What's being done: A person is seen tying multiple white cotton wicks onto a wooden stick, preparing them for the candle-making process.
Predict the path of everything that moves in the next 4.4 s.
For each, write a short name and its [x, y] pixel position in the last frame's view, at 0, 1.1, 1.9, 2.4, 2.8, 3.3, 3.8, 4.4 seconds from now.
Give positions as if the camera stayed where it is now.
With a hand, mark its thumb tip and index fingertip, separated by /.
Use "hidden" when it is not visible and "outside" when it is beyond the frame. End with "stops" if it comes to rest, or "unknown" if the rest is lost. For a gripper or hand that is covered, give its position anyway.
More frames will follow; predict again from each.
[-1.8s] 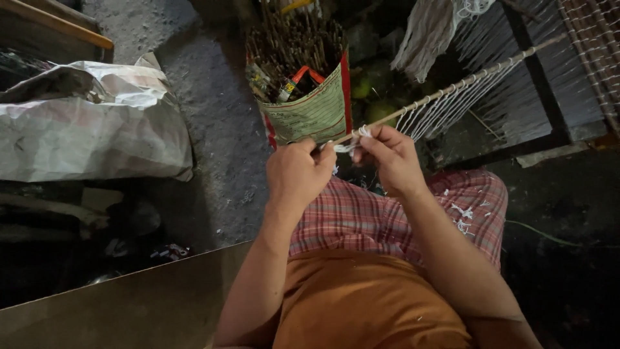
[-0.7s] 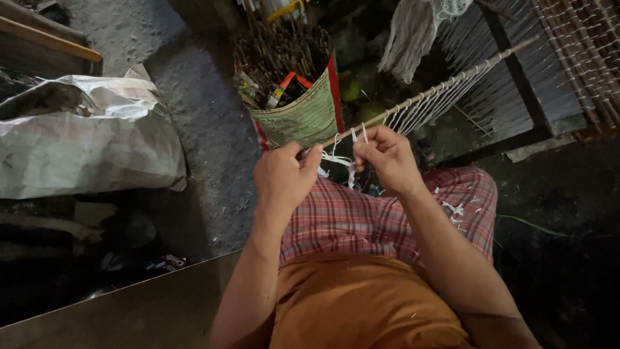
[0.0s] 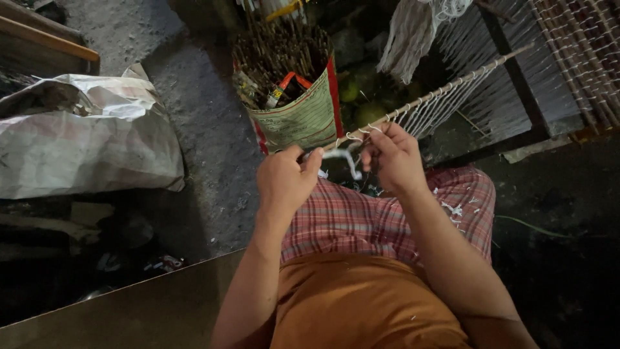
wooden stick with tied white wicks: [419, 101] [420, 92] [426, 82] [426, 85] [426, 89] [433, 81] [424, 78] [416, 82]
small bunch of white cotton wicks: [331, 157] [318, 153] [319, 158] [320, 162] [321, 164] [321, 162] [317, 166] [316, 164]
left hand: [321, 153]/[308, 164] [318, 144]/[299, 171] [312, 139]/[294, 158] [318, 143]/[301, 153] [319, 147]/[304, 154] [319, 140]/[303, 147] [315, 142]/[305, 155] [308, 146]/[292, 180]
right hand: [373, 133]/[371, 136] [346, 157]/[344, 142] [350, 167]/[342, 158] [364, 143]/[370, 114] [376, 138]/[387, 102] [360, 149]/[365, 149] [332, 159]/[331, 161] [316, 154]/[314, 153]

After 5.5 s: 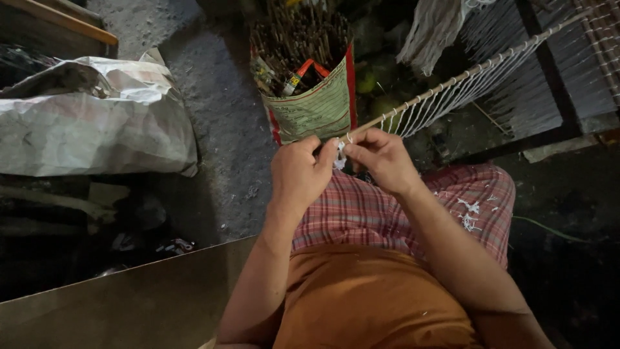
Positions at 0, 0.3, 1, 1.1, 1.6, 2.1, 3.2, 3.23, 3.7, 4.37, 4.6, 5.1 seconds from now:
wooden stick with tied white wicks: [453, 80] [451, 80] [450, 78] [450, 79] [448, 81] [444, 76] [449, 80] [450, 79] [449, 79] [451, 77] [450, 77] [440, 76]
left hand: [334, 142]/[318, 169] [334, 141]/[318, 168] [332, 141]/[316, 169] [333, 141]/[317, 169] [344, 147]/[320, 169] [339, 142]/[320, 168] [336, 147]/[321, 168] [336, 147]/[321, 167] [337, 145]/[321, 167] [347, 147]/[321, 167] [342, 145]/[319, 168] [327, 150]/[317, 163]
right hand: [343, 150]/[345, 145] [343, 145]/[343, 145] [345, 149]/[345, 144] [347, 147]/[346, 145] [350, 139]/[350, 143] [350, 143]/[351, 146] [341, 148]/[345, 147] [344, 146]/[347, 146] [351, 140]/[353, 140] [353, 138]/[352, 147] [368, 131]/[363, 139] [371, 132]/[365, 134]

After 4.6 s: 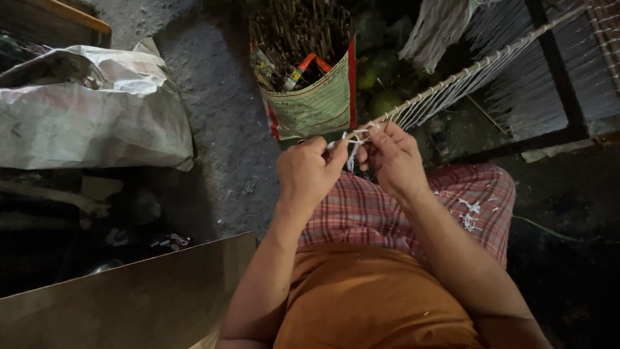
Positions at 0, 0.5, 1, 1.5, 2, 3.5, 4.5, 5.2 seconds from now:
wooden stick with tied white wicks: [458, 76] [448, 75] [454, 80] [450, 60] [457, 62] [466, 76] [464, 73] [469, 70]
small bunch of white cotton wicks: [349, 150] [338, 149] [341, 152] [335, 150] [338, 141] [352, 154] [347, 145] [346, 148]
left hand: [347, 144]/[322, 167] [330, 148]/[320, 161] [337, 143]/[322, 159] [329, 130]/[313, 152] [336, 126]/[326, 146] [355, 137]/[336, 126] [338, 144]/[335, 125] [344, 130]/[332, 112]
right hand: [372, 129]/[367, 137] [375, 130]/[368, 132] [375, 129]/[368, 133] [364, 163]/[360, 163] [355, 140]/[355, 121] [365, 132]/[357, 139] [367, 128]/[361, 136] [355, 146]/[351, 146]

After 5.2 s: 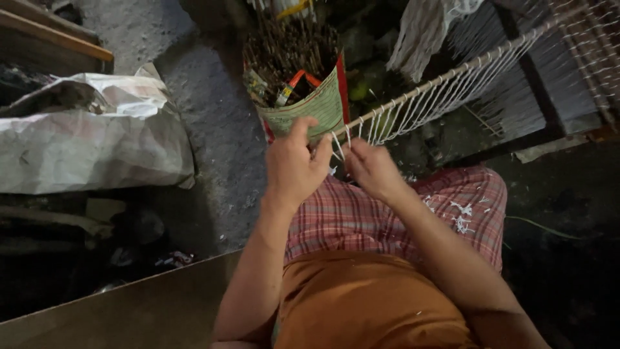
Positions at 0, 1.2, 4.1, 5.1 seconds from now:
wooden stick with tied white wicks: [441, 80] [371, 67] [566, 38] [552, 11]
small bunch of white cotton wicks: [333, 158] [274, 142] [331, 163] [334, 171]
left hand: [330, 141]/[318, 124] [252, 109]/[248, 98] [331, 163]/[327, 167] [330, 163]/[328, 166]
right hand: [344, 155]/[341, 155] outside unknown

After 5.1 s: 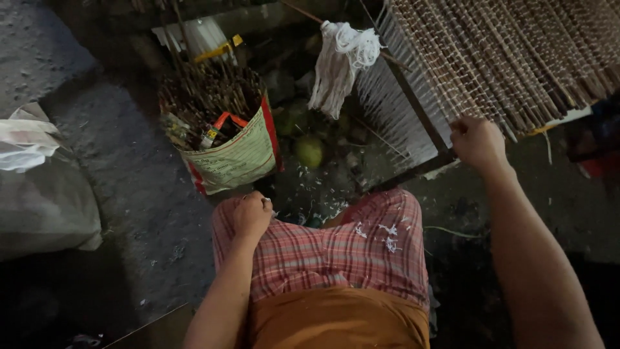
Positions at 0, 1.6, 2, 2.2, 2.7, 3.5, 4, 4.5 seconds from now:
wooden stick with tied white wicks: [426, 66] [450, 99] stops
small bunch of white cotton wicks: [269, 207] [279, 205] [289, 209] [265, 208] [304, 202] [266, 206] [277, 208] [277, 211]
left hand: [265, 201]/[263, 203] [264, 201]/[271, 196] [292, 190]/[293, 183] [253, 202]/[261, 189] [297, 208]/[296, 206] [258, 210]/[263, 216] [271, 211]/[271, 214] [269, 213]/[269, 215]
right hand: [458, 133]/[456, 128] [506, 157]/[510, 138] outside outside [371, 188]/[376, 181] [254, 124]/[251, 117] [263, 104]/[255, 101] [270, 129]/[262, 124]

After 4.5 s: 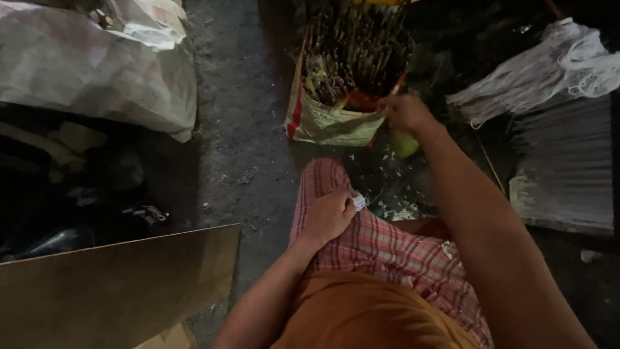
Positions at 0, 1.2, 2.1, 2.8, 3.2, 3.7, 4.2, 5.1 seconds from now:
small bunch of white cotton wicks: [358, 203] [358, 204] [361, 200] [425, 169] [480, 207] [450, 233] [407, 222] [386, 222]
bare wooden stick: hidden hidden hidden [483, 129] [562, 181] [422, 142] outside outside
left hand: [350, 202]/[347, 202] [353, 203]/[352, 200] [355, 198]/[354, 195] [419, 166]/[410, 175] [462, 187]/[470, 183] [440, 212]/[446, 220] [380, 210]/[389, 208] [359, 215]/[365, 218]
right hand: [385, 111]/[378, 101] [381, 104]/[384, 100] [390, 97]/[391, 91] [559, 132]/[538, 162] [613, 242]/outside [415, 242]/[409, 241] outside outside

